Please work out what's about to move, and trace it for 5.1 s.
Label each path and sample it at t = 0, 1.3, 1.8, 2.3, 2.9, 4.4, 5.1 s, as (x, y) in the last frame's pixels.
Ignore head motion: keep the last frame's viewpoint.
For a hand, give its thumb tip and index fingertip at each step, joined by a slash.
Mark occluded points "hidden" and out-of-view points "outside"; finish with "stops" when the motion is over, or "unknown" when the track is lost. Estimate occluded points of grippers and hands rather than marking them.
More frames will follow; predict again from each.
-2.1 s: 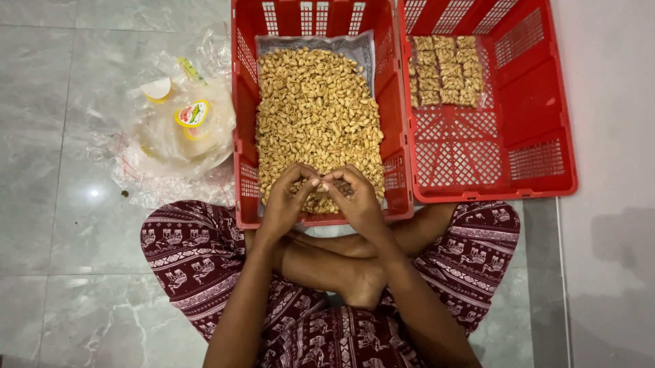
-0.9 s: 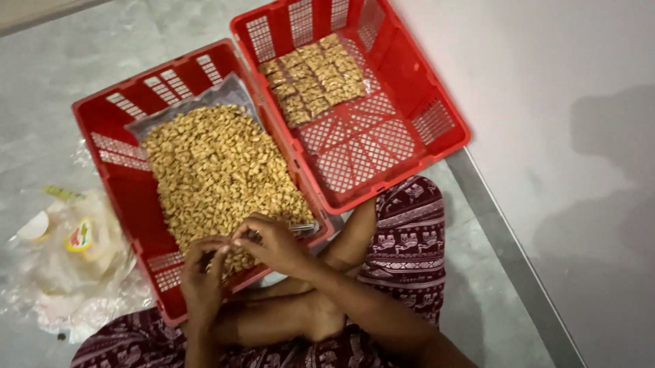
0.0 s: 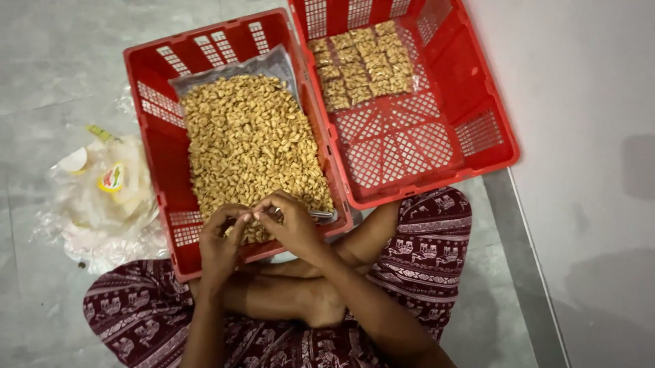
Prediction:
left hand: (250, 216)/(248, 215) (253, 225)/(246, 207) (253, 229)/(239, 199) (246, 218)/(251, 221) (243, 217)/(248, 236) (246, 217)/(251, 219) (254, 219)/(254, 239)
right hand: (259, 218)/(256, 210) (269, 203)/(267, 200) (254, 219)/(252, 206) (249, 216)/(251, 210) (245, 220)/(256, 233) (268, 210)/(251, 196) (253, 209)/(264, 223)

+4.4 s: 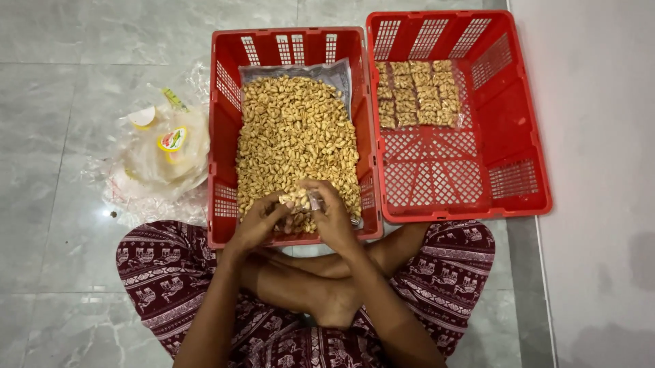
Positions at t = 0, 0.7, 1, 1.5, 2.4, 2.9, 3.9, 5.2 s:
left hand: (290, 205)/(292, 208) (296, 208)/(291, 227) (296, 207)/(291, 226) (279, 191)/(290, 207) (289, 202)/(289, 214) (284, 202)/(286, 222) (286, 201)/(286, 223) (286, 202)/(288, 210)
right hand: (312, 202)/(301, 186) (300, 198)/(304, 214) (303, 193)/(302, 212) (307, 196)/(303, 188) (297, 199)/(296, 215) (296, 208)/(295, 222) (298, 201)/(299, 215) (298, 204)/(302, 221)

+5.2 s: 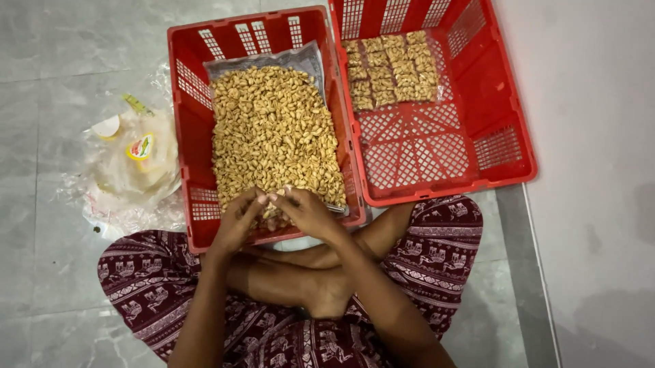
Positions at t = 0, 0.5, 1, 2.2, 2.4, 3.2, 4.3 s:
left hand: (264, 197)/(268, 205) (273, 200)/(280, 211) (263, 193)/(276, 209) (274, 201)/(277, 214) (270, 199)/(279, 207) (271, 197)/(280, 213) (274, 202)/(273, 214)
right hand: (275, 198)/(282, 215) (275, 195)/(280, 214) (272, 199)/(280, 212) (280, 193)/(285, 209) (281, 202)/(284, 211) (273, 211)/(283, 223) (295, 185)/(284, 176)

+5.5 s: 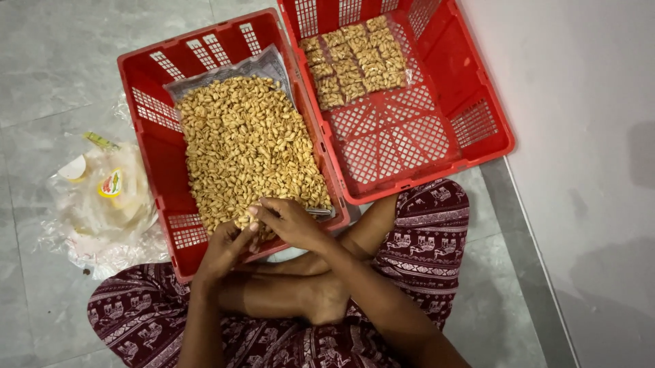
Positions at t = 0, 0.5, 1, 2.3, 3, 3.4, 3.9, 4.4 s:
small clear packet of nuts: (251, 219) (249, 211) (255, 206) (253, 220) (259, 226) (264, 219) (249, 217) (255, 217)
left hand: (258, 224)/(254, 244) (229, 198)/(252, 218) (252, 222)/(253, 213) (242, 209)/(262, 221) (249, 219)/(258, 235) (251, 221)/(257, 233) (231, 212)/(250, 238) (252, 226)/(250, 221)
right hand: (255, 210)/(261, 223) (258, 207)/(252, 198) (273, 212)/(258, 183) (257, 219)/(254, 212) (262, 209)/(271, 226) (271, 202)/(275, 216) (255, 213)/(257, 213) (270, 203)/(267, 203)

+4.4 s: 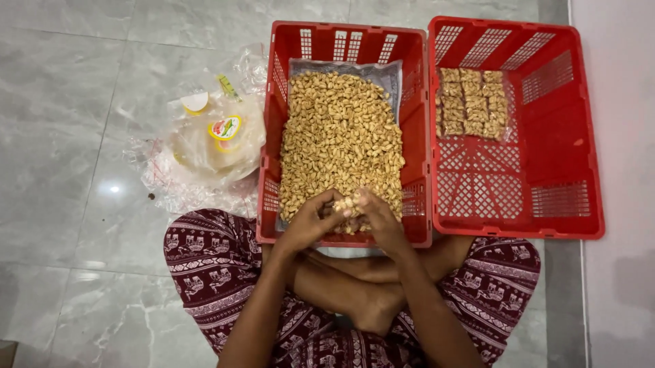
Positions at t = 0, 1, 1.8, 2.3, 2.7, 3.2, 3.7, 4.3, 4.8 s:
small clear packet of nuts: (347, 205) (350, 202) (351, 209) (352, 209) (352, 207) (354, 204) (475, 121) (441, 132) (431, 138)
left hand: (346, 212)/(344, 208) (334, 192)/(341, 212) (345, 209)/(345, 217) (349, 212)/(347, 227) (351, 212)/(347, 225) (348, 208)/(346, 220) (334, 193)/(348, 204) (340, 194)/(348, 203) (345, 193)/(348, 202)
right hand: (364, 197)/(355, 196) (360, 197)/(356, 197) (359, 199)/(361, 213) (359, 200)/(365, 218) (363, 194)/(360, 215) (361, 194)/(360, 204) (486, 126)/(492, 116) (453, 136)/(452, 127) (438, 143)/(439, 134)

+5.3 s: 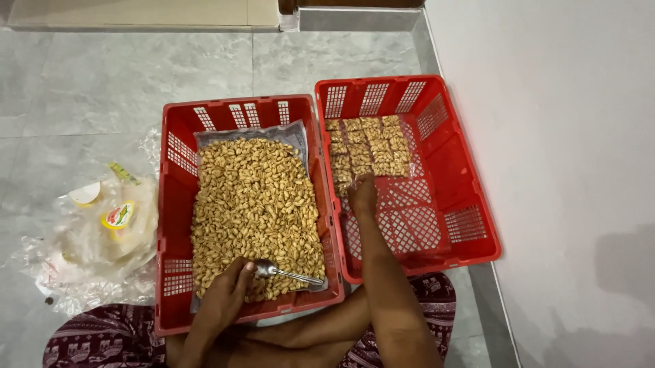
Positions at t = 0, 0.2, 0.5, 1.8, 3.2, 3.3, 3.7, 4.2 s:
metal spoon: (285, 273) (285, 273) (285, 273) (284, 274) (273, 267) stops
small empty plastic bag with white oval label: (85, 193) (85, 193) (85, 193) (85, 193) (85, 193) outside outside (83, 239)
left hand: (249, 266)/(256, 271) (249, 267)/(256, 272) (250, 267)/(255, 271) (87, 279)/(57, 272) outside outside outside (89, 253)/(75, 234)
right hand: (350, 191)/(360, 181) (352, 190)/(358, 184) (356, 192)/(355, 190) (265, 301)/(266, 291) (258, 295)/(258, 285) (258, 294)/(259, 285) (255, 294)/(255, 283) (267, 291)/(263, 286)

